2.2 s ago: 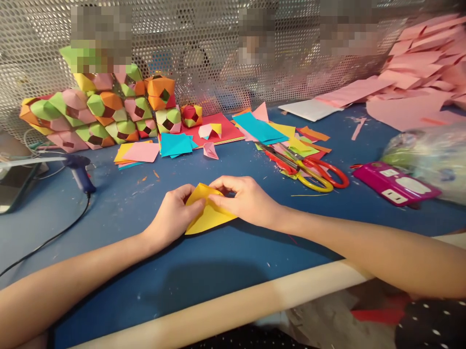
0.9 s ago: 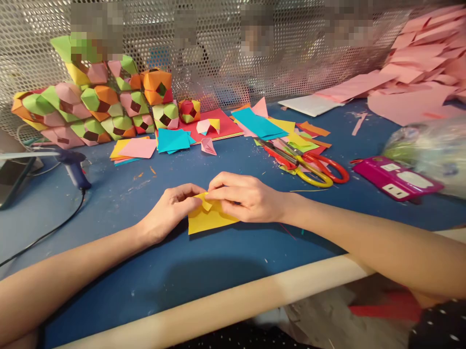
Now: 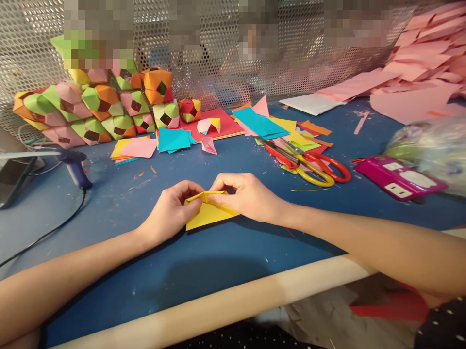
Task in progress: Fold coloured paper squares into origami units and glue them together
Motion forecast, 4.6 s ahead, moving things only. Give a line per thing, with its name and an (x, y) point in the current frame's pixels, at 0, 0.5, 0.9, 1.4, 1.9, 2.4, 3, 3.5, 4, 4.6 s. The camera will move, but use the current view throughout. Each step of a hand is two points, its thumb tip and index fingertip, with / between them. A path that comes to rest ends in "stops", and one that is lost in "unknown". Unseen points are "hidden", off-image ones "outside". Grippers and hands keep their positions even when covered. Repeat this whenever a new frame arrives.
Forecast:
yellow origami paper unit: (208, 211) (206, 211) (207, 209) (209, 214) (212, 210) (211, 213) (208, 214) (209, 217) (206, 198) (203, 206)
left hand: (202, 199)/(205, 198) (206, 198)/(204, 201) (204, 196)/(201, 199) (208, 201)/(203, 203) (206, 197)/(213, 194) (208, 201)/(209, 198) (203, 203)/(200, 207) (206, 199)/(204, 205) (195, 192)/(189, 194) (196, 195)/(188, 199)
right hand: (209, 197)/(214, 200) (206, 199)/(209, 200) (212, 188)/(212, 197) (211, 197)/(211, 204) (215, 192)/(215, 199) (215, 196)/(216, 204) (210, 200)/(207, 204) (211, 195)/(208, 201) (211, 183)/(217, 183) (211, 196)/(208, 198)

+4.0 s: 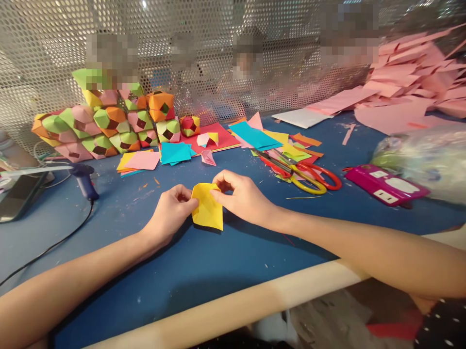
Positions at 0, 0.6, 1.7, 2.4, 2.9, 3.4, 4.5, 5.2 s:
yellow origami paper unit: (208, 207) (206, 214) (209, 217) (207, 214) (209, 215) (206, 210) (199, 206) (204, 207)
left hand: (198, 201)/(192, 203) (198, 204)/(191, 208) (204, 204)/(200, 209) (200, 202)/(199, 206) (199, 205)/(196, 207) (196, 202)/(196, 202) (199, 205)/(195, 203) (199, 206)/(199, 205)
right hand: (212, 193)/(217, 193) (212, 205)/(210, 206) (205, 204)/(205, 202) (205, 202)/(205, 201) (206, 201)/(204, 202) (208, 198)/(205, 196) (208, 201)/(208, 202) (206, 200)/(207, 203)

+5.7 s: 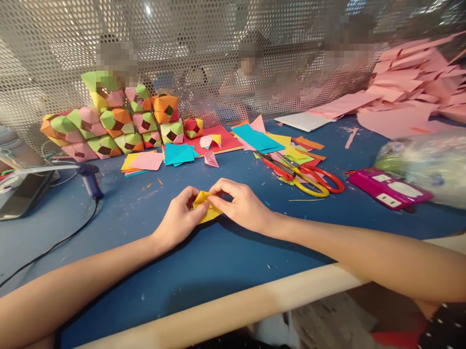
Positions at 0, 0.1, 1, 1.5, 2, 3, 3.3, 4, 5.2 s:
yellow origami paper unit: (207, 207) (207, 208) (205, 212) (204, 209) (206, 209) (207, 207) (207, 209) (215, 211) (207, 212)
left hand: (205, 204)/(202, 205) (205, 203)/(202, 205) (200, 207)/(200, 204) (199, 202)/(197, 202) (201, 203)/(203, 201) (204, 195)/(211, 198) (205, 196)/(211, 200) (210, 207)/(212, 207) (207, 197)/(212, 193)

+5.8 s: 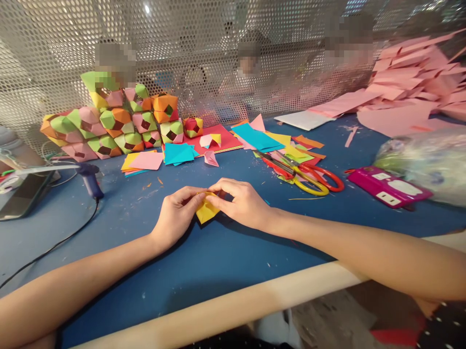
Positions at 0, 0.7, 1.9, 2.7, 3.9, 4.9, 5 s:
yellow origami paper unit: (206, 209) (208, 203) (202, 199) (196, 195) (191, 194) (176, 184) (177, 186)
pink folded origami unit: (210, 158) (210, 158) (210, 158) (210, 158) (204, 160) (192, 167) (194, 167)
left hand: (205, 195)/(209, 195) (202, 197)/(198, 199) (201, 199)/(198, 199) (193, 193)/(189, 192) (190, 189)/(186, 190) (178, 184)/(177, 181) (178, 184)/(177, 182)
right hand: (210, 196)/(211, 200) (209, 197)/(212, 198) (209, 200)/(216, 205) (213, 180)/(214, 187) (206, 163)/(205, 156) (196, 165)/(198, 166) (199, 163)/(200, 163)

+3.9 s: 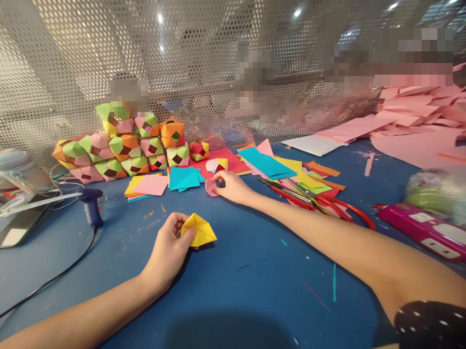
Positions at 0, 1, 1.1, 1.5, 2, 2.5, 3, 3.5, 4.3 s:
yellow origami paper unit: (198, 231) (181, 217) (183, 218) (179, 215) (191, 226) (193, 220) (192, 219) (191, 220) (184, 223)
pink folded origami unit: (212, 187) (200, 200) (202, 200) (193, 223) (198, 215) (198, 214) (197, 218) (196, 220) (188, 223)
left hand: (197, 225)/(192, 225) (184, 217)/(183, 212) (184, 217)/(182, 213) (190, 219)/(189, 209) (192, 221)/(191, 213) (196, 226)/(190, 210) (198, 229)/(192, 213) (197, 224)/(192, 215) (189, 218)/(181, 218)
right hand: (214, 190)/(213, 182) (204, 196)/(206, 197) (207, 193)/(208, 194) (195, 213)/(196, 211) (200, 206)/(202, 206) (201, 204)/(207, 206) (198, 204)/(206, 208) (198, 207)/(207, 212) (193, 217)/(196, 221)

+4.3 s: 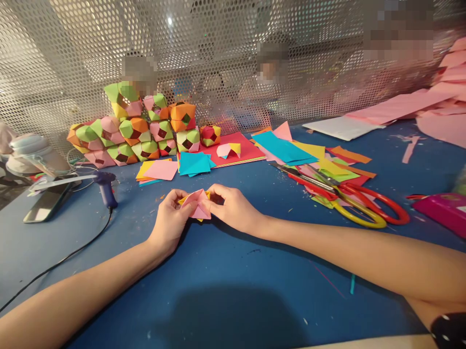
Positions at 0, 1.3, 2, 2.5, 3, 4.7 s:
pink folded origami unit: (198, 206) (205, 212) (198, 207) (200, 215) (200, 216) (194, 205)
left hand: (198, 201)/(191, 200) (205, 203)/(202, 202) (200, 200)/(196, 200) (197, 211)/(195, 208) (197, 211)/(199, 205) unknown
right hand: (202, 200)/(206, 204) (205, 196)/(203, 198) (204, 199)/(211, 208) (205, 203)/(214, 211) (205, 202)/(215, 213) (205, 196)/(207, 206)

